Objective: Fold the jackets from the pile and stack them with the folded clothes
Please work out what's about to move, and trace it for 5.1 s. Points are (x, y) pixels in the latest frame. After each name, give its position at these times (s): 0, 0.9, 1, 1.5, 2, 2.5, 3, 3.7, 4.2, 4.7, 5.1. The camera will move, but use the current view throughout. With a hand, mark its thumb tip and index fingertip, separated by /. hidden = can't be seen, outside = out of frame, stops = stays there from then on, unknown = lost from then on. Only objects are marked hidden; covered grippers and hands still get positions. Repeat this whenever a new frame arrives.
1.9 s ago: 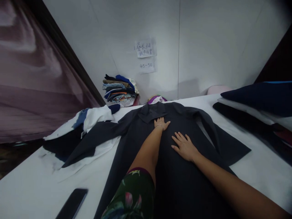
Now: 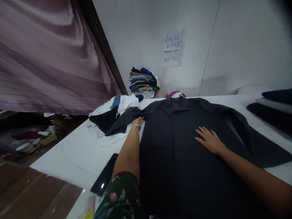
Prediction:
left hand: (141, 116)/(141, 116) (152, 129)/(151, 127) (151, 129)/(151, 128) (149, 127)/(150, 129) (132, 125)/(135, 127) (151, 130)/(151, 128) (151, 130)/(151, 130) (144, 127)/(144, 127) (141, 126)/(139, 126) unknown

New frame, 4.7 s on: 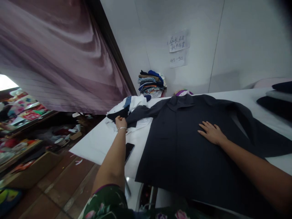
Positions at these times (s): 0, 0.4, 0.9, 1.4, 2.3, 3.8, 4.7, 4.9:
right hand: (198, 131)/(199, 125) (198, 131)/(199, 125) (197, 130)/(198, 124) (198, 129)/(198, 123) (265, 181)/(259, 166) (275, 178)/(277, 180) (221, 132)/(225, 126) (221, 133)/(224, 126)

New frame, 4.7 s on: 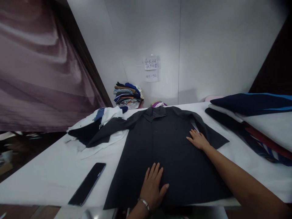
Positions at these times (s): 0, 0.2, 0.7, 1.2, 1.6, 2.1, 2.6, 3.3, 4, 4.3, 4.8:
left hand: (166, 186)/(164, 169) (167, 185)/(164, 168) (164, 136)/(158, 132) (164, 139)/(158, 134) (147, 158)/(142, 150) (125, 163)/(121, 163) (123, 164)/(122, 166) (128, 147)/(126, 147) (132, 139)/(128, 142) (129, 138)/(127, 140) (133, 130)/(129, 134)

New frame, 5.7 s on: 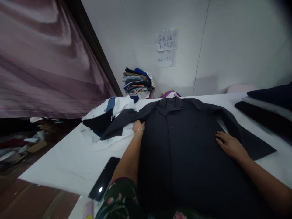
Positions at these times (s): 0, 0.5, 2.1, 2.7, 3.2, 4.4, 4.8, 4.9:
dark gray collared jacket: (178, 141) (178, 141) (178, 141) (178, 141) (178, 141) (182, 147) (184, 150) (184, 151)
left hand: (144, 122)/(142, 123) (149, 122)/(149, 120) (91, 132)/(94, 136) (158, 157)/(155, 147) (179, 179)/(178, 163) (180, 182)/(180, 167) (216, 163)/(212, 156) (221, 138)/(234, 147)
right hand: (216, 139)/(215, 136) (216, 139)/(215, 136) (216, 138)/(213, 135) (220, 147)/(217, 139) (260, 154)/(257, 146) outside (285, 106)/(286, 94) (274, 120)/(277, 110)

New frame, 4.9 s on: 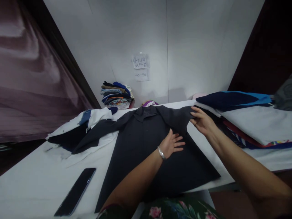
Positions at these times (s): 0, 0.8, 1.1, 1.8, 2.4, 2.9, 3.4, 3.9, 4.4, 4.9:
dark gray collared jacket: (151, 145) (154, 147) (152, 146) (144, 147) (145, 148) (143, 147) (144, 147) (146, 146) stops
left hand: (172, 130)/(181, 136) (169, 95)/(170, 97) (160, 85)/(161, 85) (125, 94)/(127, 96) (120, 104)/(124, 105) (121, 122)/(124, 122) (150, 154)/(153, 155) (160, 160)/(159, 158) (159, 153)/(155, 146) (168, 157)/(162, 146)
right hand: (191, 114)/(193, 108) (203, 159)/(199, 152) (195, 161)/(188, 149) (157, 177)/(154, 166) (164, 132)/(161, 127) (154, 119)/(154, 114) (161, 117)/(159, 118) (163, 129)/(164, 125) (165, 140)/(164, 136) (160, 122)/(160, 117)

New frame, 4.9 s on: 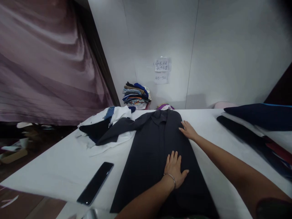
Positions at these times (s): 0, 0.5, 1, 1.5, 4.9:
left hand: (189, 171)/(181, 156) (190, 174)/(184, 155) (186, 172)/(183, 156) (189, 171)/(181, 156) (182, 123)/(177, 120)
right hand: (180, 129)/(180, 122) (169, 119)/(172, 116) (171, 124)/(172, 121) (173, 138)/(173, 133) unknown

